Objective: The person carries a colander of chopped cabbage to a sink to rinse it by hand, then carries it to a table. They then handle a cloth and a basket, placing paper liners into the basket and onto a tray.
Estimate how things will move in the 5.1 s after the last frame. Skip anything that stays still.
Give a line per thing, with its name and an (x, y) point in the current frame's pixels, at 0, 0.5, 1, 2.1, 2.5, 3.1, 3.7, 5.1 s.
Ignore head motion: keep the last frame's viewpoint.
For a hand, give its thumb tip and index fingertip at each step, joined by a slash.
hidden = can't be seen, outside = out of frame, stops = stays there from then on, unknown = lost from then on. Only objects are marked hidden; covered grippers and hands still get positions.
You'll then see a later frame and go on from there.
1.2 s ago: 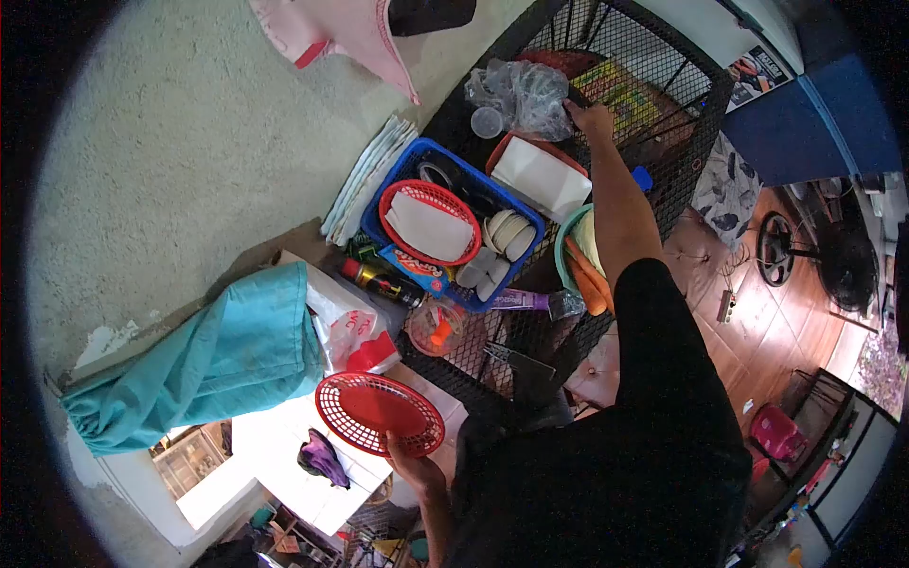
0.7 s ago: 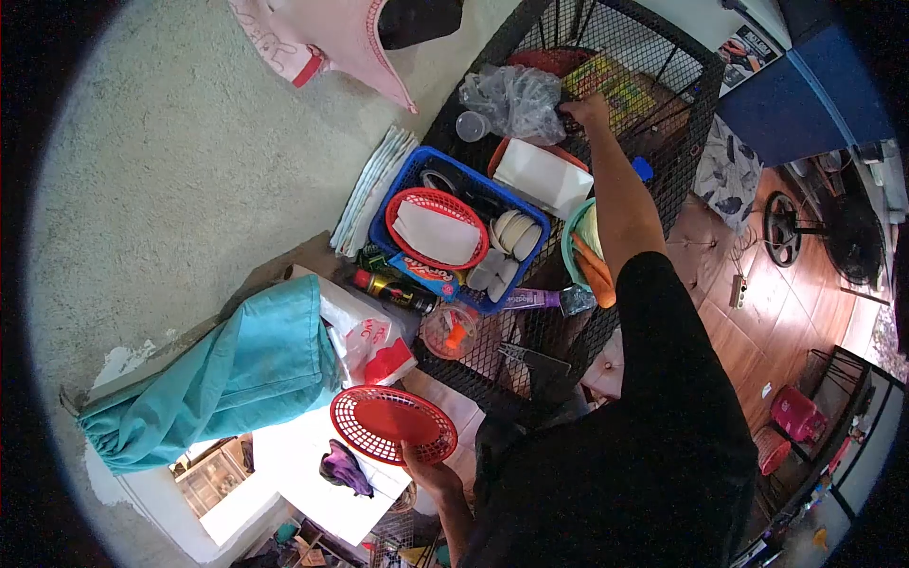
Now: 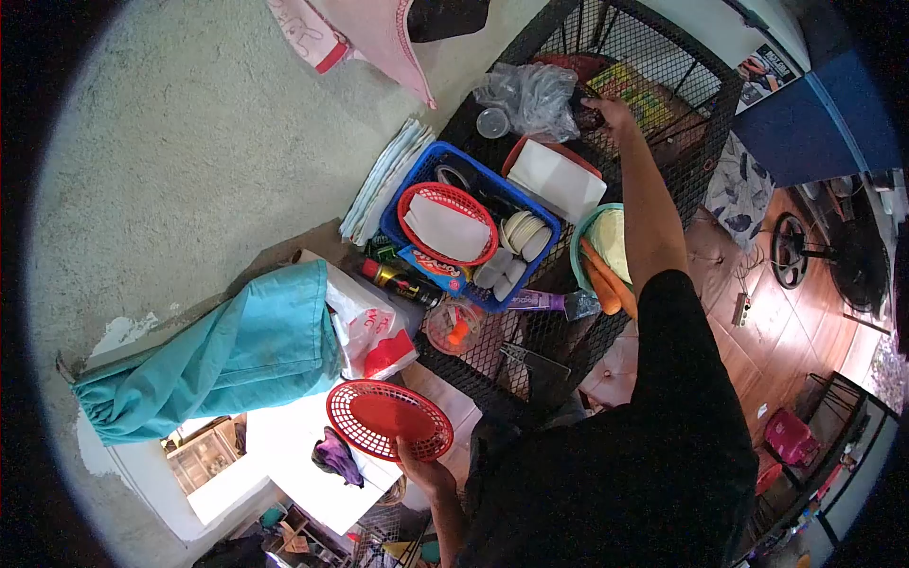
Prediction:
red oval plastic basket: (389, 420) (393, 424) (417, 425) (353, 475) (317, 440) (308, 408) stops
red oval plastic basket: (574, 77) (633, 99) (507, 243) (351, 478) (316, 442) (308, 408) stops
orange tray with white paper liners: (555, 180) (555, 180) (555, 180) (555, 180) (555, 180) (555, 180) (555, 180) (578, 157)
left hand: (398, 440)/(391, 428) (403, 451)/(397, 434) (400, 460)/(409, 437) (356, 496)/(360, 481) (344, 476)/(324, 466) (338, 467)/(323, 463) (386, 469)/(373, 462) (463, 404)/(438, 354)
right hand: (583, 97)/(600, 103) (639, 77)/(644, 76) (575, 322)/(574, 297) (398, 512)/(385, 512) (352, 478)/(341, 474) (374, 457)/(362, 449) (571, 186)/(594, 156) (605, 160)/(598, 159)

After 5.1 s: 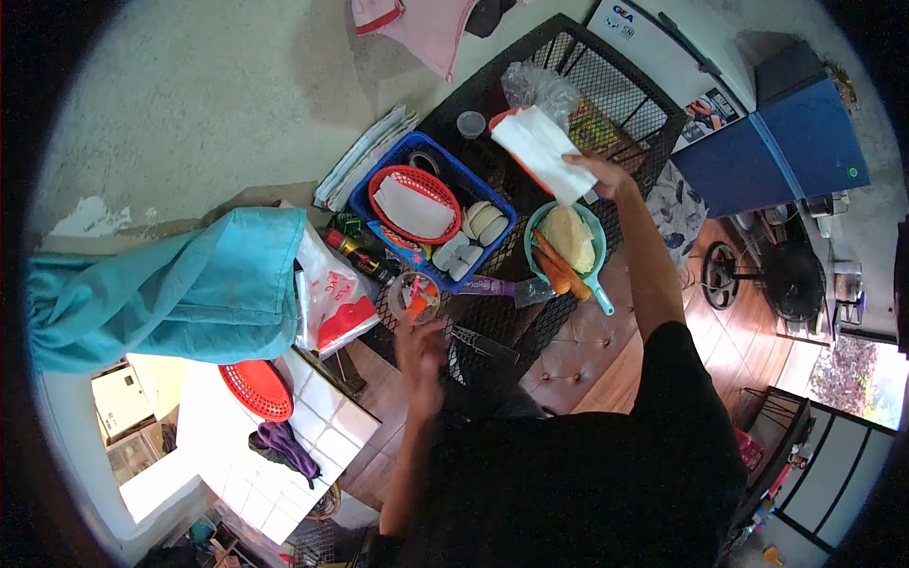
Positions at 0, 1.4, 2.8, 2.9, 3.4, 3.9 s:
purple and black cloth: (286, 450) (286, 450) (319, 433) (338, 416) (418, 344) hidden
orange tray with white paper liners: (543, 153) (241, 485) (234, 460) stops
left hand: (437, 353)/(407, 311) (236, 494)/(236, 488) (240, 491)/(230, 493) (241, 498)/(231, 499) (300, 477)/(296, 474) (290, 536)/(295, 532)
right hand: (565, 157)/(556, 160) (245, 484)/(255, 473) (328, 461)/(313, 453) (346, 449)/(331, 437) (417, 387)/(422, 363) (295, 515)/(299, 513)

